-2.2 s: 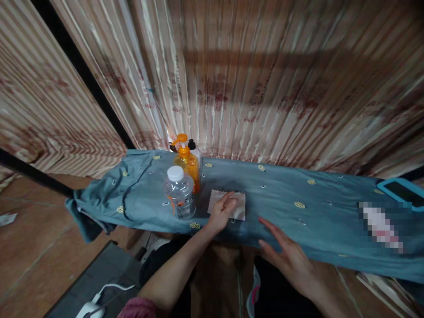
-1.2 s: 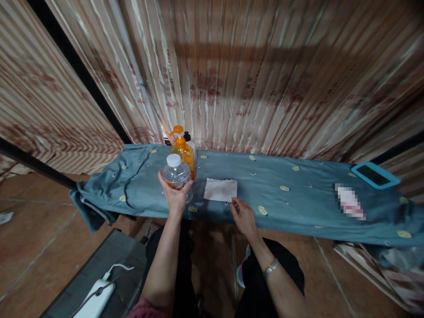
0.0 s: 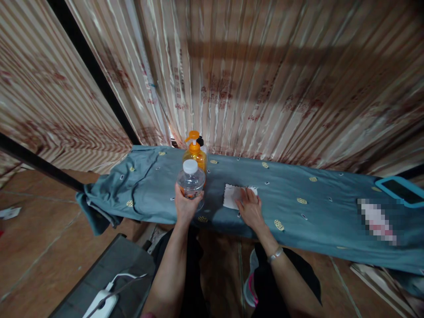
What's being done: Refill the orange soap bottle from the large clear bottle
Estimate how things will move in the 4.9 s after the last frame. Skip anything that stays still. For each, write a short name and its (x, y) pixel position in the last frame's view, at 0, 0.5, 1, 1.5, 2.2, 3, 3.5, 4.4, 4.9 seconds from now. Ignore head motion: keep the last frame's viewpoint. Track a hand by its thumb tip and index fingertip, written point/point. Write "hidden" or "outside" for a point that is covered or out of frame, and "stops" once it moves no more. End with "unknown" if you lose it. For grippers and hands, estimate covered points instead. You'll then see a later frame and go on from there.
orange soap bottle: (196, 158) (193, 159) (241, 168) (248, 176) (247, 176) (248, 178) stops
orange pump head with tube: (193, 140) (193, 141) (264, 134) (264, 157) (261, 156) (262, 158) (261, 159) (267, 158) (302, 132)
white paper tissue: (238, 196) (247, 201) stops
left hand: (202, 191)/(184, 180) (203, 191)/(182, 178) (209, 197)/(173, 175) (254, 195)/(237, 167) (251, 193)/(239, 175) (252, 196)/(240, 175) (251, 197)/(239, 174) (250, 197)/(243, 177) (246, 197)/(244, 176)
right hand: (232, 198)/(237, 189) (188, 152)/(192, 143) (253, 148)/(254, 142) (254, 166)/(254, 159) (256, 164)/(255, 156) (252, 170)/(260, 159) (252, 170)/(259, 161) (263, 165)/(258, 158) (294, 140)/(293, 132)

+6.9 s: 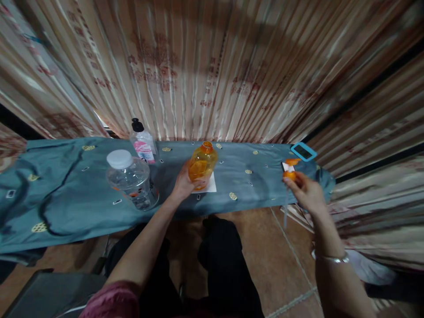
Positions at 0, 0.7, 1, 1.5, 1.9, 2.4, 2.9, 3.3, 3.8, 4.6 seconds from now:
orange soap bottle: (201, 165) (199, 166) (190, 171) stops
orange pump head with tube: (290, 174) (258, 179) stops
left hand: (201, 181)/(196, 162) (202, 183)/(186, 159) (192, 205)/(177, 183) (150, 177)/(102, 162) (150, 178)/(115, 165) (148, 176)/(114, 164) (150, 174)/(114, 163) (149, 175)/(116, 164) (149, 175)/(116, 163) (155, 180)/(106, 163)
right hand: (283, 178)/(287, 174) (254, 178)/(260, 172) (215, 191)/(220, 177) (100, 167)/(117, 155) (109, 174)/(121, 159) (89, 162)/(121, 152) (102, 161)/(122, 155) (106, 165)/(119, 159) (114, 166)/(115, 161) (163, 199)/(167, 187)

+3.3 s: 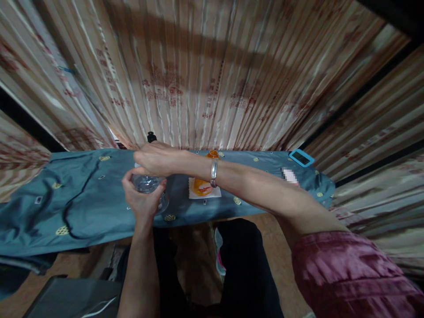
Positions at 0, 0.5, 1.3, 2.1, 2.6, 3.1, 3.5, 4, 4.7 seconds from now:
large clear plastic bottle: (146, 185) (147, 185) (150, 184) (174, 192) (244, 207) (241, 198) (240, 196) (250, 202) (256, 205)
white bottle cap: (138, 164) hidden hidden hidden (180, 195) stops
left hand: (163, 179)/(135, 170) (164, 179)/(135, 169) (168, 184)/(127, 170) (189, 195)/(164, 177) (256, 220)/(242, 175) (213, 182)/(198, 160) (213, 183)/(205, 167) (214, 186)/(208, 170) (215, 186)/(208, 170)
right hand: (132, 170)/(140, 166) (138, 171)/(137, 167) (174, 203)/(177, 191) (205, 218)/(202, 205) (257, 221)/(239, 217) (255, 208)/(243, 204) (254, 204)/(242, 203) (267, 211)/(257, 209) (276, 219)/(266, 214)

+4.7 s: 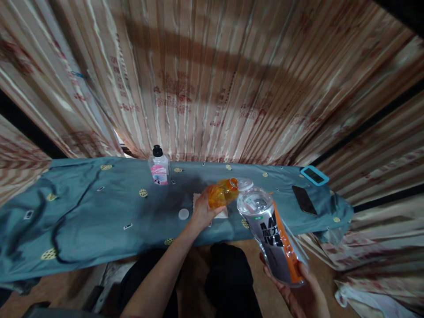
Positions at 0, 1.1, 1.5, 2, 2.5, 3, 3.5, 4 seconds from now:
large clear plastic bottle: (270, 233) (275, 233) (277, 233) (279, 235) (277, 234) stops
right hand: (297, 259)/(282, 247) (307, 270)/(298, 248) (308, 272)/(297, 250) (309, 271)/(301, 247) unknown

